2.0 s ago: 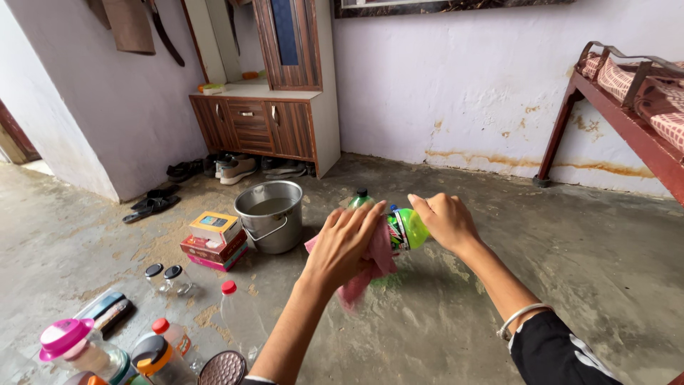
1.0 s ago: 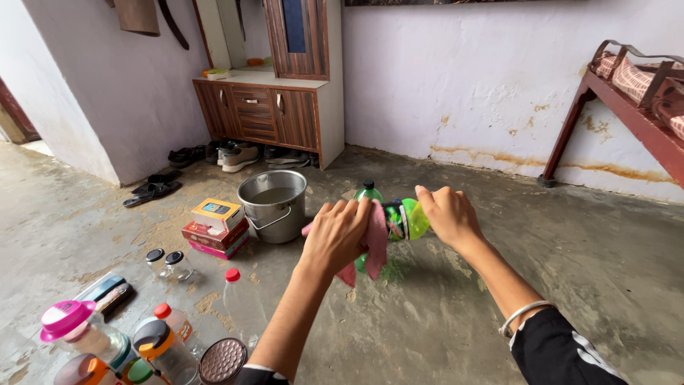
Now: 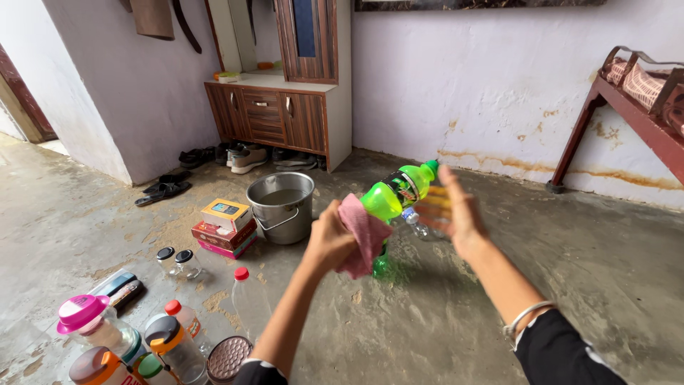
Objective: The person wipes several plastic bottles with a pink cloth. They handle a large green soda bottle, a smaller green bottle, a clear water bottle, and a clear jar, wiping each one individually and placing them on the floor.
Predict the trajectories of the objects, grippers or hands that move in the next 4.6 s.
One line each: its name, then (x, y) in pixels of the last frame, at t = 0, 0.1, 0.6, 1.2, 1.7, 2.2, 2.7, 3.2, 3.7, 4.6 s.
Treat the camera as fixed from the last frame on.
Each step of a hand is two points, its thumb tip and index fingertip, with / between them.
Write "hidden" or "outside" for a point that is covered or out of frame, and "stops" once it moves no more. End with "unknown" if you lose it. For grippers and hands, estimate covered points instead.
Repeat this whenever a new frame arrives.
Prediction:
pink cloth: (362, 233) (378, 237) (348, 219) (328, 193) (349, 188) (326, 194) (356, 189) (331, 194) (358, 195) (355, 205)
small green bottle with green cap: (393, 194) (407, 190) (389, 206) (357, 215) (379, 253) (362, 236) (387, 252) (361, 239) (392, 258) (396, 263)
left hand: (368, 228)/(350, 215) (377, 230)/(366, 216) (332, 202)/(356, 200) (339, 191)/(330, 180) (340, 179)/(350, 184) (320, 189)/(335, 193) (342, 181)/(358, 187) (325, 183)/(343, 197) (352, 185)/(370, 197) (348, 196)/(365, 204)
right hand: (443, 171)/(428, 190) (409, 188)/(400, 198) (385, 224)/(385, 211) (381, 212)/(367, 183) (381, 270)/(360, 277) (374, 264)/(387, 216) (397, 269)/(371, 278) (375, 271)/(379, 219) (405, 271)/(374, 276) (393, 271)/(380, 279)

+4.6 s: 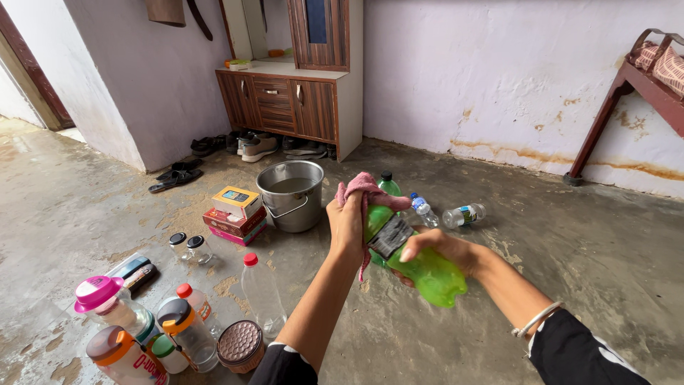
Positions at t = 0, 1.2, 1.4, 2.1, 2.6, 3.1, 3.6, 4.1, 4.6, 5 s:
pink cloth: (367, 190) (408, 177) (415, 169) (385, 192) (359, 167) (365, 191) (381, 175) (463, 217) (403, 172) (387, 215)
small green bottle with green cap: (408, 250) (434, 220) (437, 187) (406, 265) (393, 212) (394, 251) (410, 220) (465, 165) (414, 226) (409, 179)
left hand: (360, 182)/(377, 189) (432, 203)/(429, 164) (443, 198)/(428, 154) (362, 194)/(388, 183) (363, 167)/(365, 167) (357, 186)/(365, 182) (386, 179)/(393, 172) (465, 247)/(467, 192) (409, 178)/(400, 147) (368, 170)/(394, 163)
right hand: (405, 258)/(391, 266) (410, 199)/(419, 189) (419, 190)/(425, 176) (417, 255)/(370, 252) (381, 243)/(391, 177) (389, 256)/(367, 239) (407, 196)/(387, 213) (467, 158)/(430, 162) (414, 178)/(396, 178) (428, 152)/(391, 162)

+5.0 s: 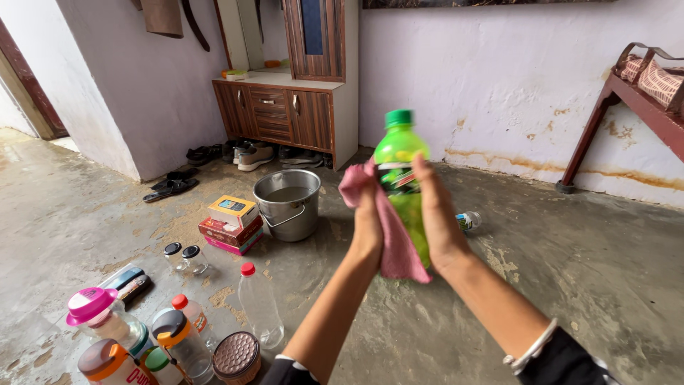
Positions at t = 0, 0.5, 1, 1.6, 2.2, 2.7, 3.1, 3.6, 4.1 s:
pink cloth: (383, 222) (416, 217) (396, 193) (372, 259) (372, 220) (358, 278) (361, 255) (374, 249) (362, 272)
small green bottle with green cap: (405, 187) (440, 170) (429, 185) (405, 215) (409, 200) (391, 233) (389, 229) (412, 219) (414, 236)
left hand: (364, 179)/(390, 171) (427, 232)/(416, 187) (393, 223)/(389, 175) (377, 267)/(379, 238) (373, 231)/(366, 197) (374, 272)/(372, 238) (362, 261)/(346, 228) (381, 259)/(353, 230) (356, 270)/(345, 257)
right hand: (423, 161)/(386, 171) (472, 147)/(451, 152) (427, 170)/(416, 175) (408, 204)/(393, 190) (437, 177)/(424, 177) (412, 229)/(383, 211) (399, 214)/(390, 206) (434, 183)/(423, 189) (432, 191)/(421, 203)

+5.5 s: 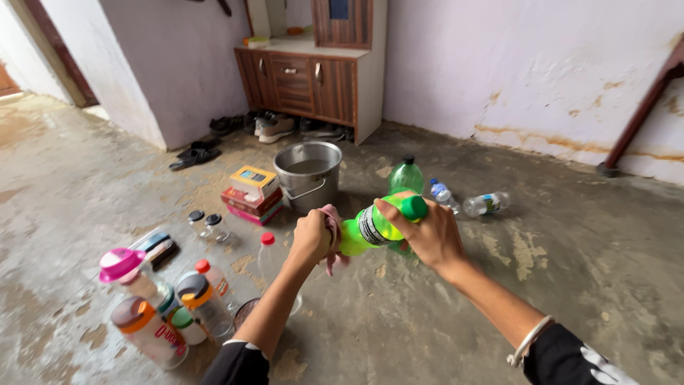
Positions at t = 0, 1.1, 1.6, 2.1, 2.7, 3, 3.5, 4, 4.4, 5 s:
pink cloth: (333, 235) (274, 297) (288, 289) (298, 269) (328, 203) (332, 188) (337, 186) (351, 207) (370, 235) (415, 250)
small green bottle with green cap: (375, 225) (309, 322) stops
large green soda bottle with black cap: (405, 187) (405, 187) (405, 187) (405, 187) (405, 187) (405, 187) (393, 201) (405, 211) (410, 271) (404, 304)
left hand: (330, 222)/(326, 224) (276, 279)/(270, 280) (283, 276)/(279, 277) (294, 257)/(287, 261) (320, 196)/(320, 188) (325, 182)/(332, 178) (335, 172)/(342, 182) (343, 204)/(349, 193) (365, 229)/(371, 220) (405, 250)/(402, 230)
right hand: (382, 206)/(388, 207) (288, 314)/(308, 303) (287, 317)/(308, 304) (307, 279)/(329, 266) (417, 236)/(420, 245) (415, 197)/(420, 202) (396, 175)/(405, 156) (419, 188)/(429, 174) (410, 233)/(415, 213) (390, 268)/(396, 248)

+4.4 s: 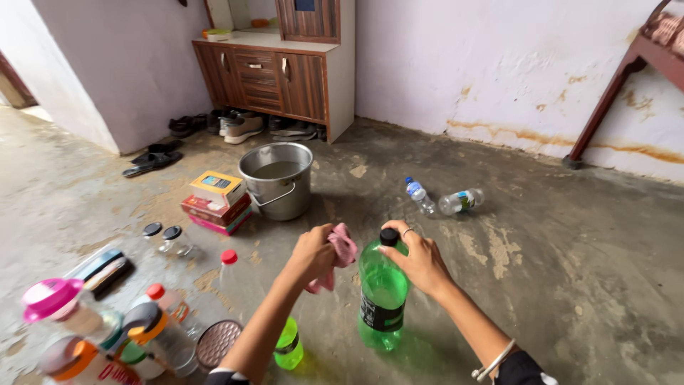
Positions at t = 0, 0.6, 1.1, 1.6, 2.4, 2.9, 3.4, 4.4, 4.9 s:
pink cloth: (339, 250) (388, 263) (378, 257) (386, 263) (359, 263) (420, 301) (378, 203) (404, 176) (359, 166)
large green soda bottle with black cap: (383, 292) (375, 325) (372, 321) (376, 324) (397, 297) (397, 276) (395, 238) (405, 227) (362, 204)
left hand: (332, 245)/(340, 234) (377, 265)/(373, 242) (381, 256)/(389, 244) (377, 264)/(377, 252) (357, 259)/(371, 247) (433, 305)/(418, 251) (376, 210)/(368, 205) (394, 145)/(403, 164) (430, 101)/(434, 85)
right hand: (381, 248)/(386, 226) (362, 286)/(367, 263) (356, 289)/(374, 250) (362, 290)/(368, 263) (426, 267)/(431, 253) (490, 236)/(463, 231) (471, 166)/(443, 160) (502, 116)/(469, 120) (479, 106)/(453, 108)

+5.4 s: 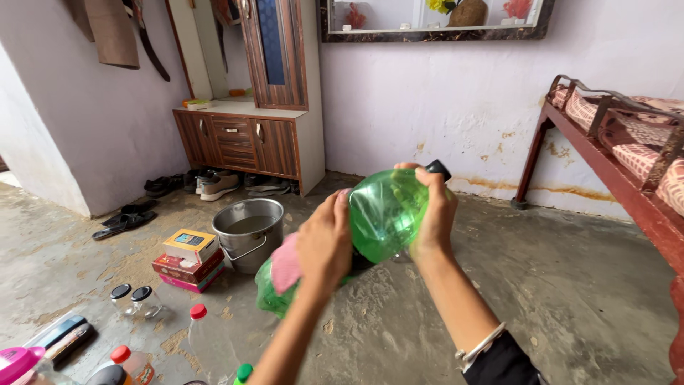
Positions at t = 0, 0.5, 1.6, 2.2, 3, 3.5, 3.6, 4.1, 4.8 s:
pink cloth: (287, 261) (337, 223) (279, 278) (263, 219) (329, 195) (366, 201) (337, 199) (327, 220) (310, 224)
large green soda bottle with black cap: (355, 233) (362, 235) (384, 222) (370, 204) (352, 232) (348, 234) (361, 225) (315, 262) (304, 258)
left hand: (340, 192)/(342, 190) (396, 222)/(370, 180) (286, 204)/(288, 237) (262, 188)/(279, 176) (357, 204)/(361, 186) (380, 235)/(355, 190) (330, 230)/(323, 205) (395, 207)/(387, 179) (371, 198)/(371, 189)
right hand: (419, 175)/(405, 168) (429, 176)/(419, 179) (492, 181)/(462, 167) (483, 173)/(468, 199) (415, 182)/(411, 190) (413, 183)/(413, 195) (431, 177)/(432, 192) (403, 188)/(400, 187) (388, 195)/(388, 208)

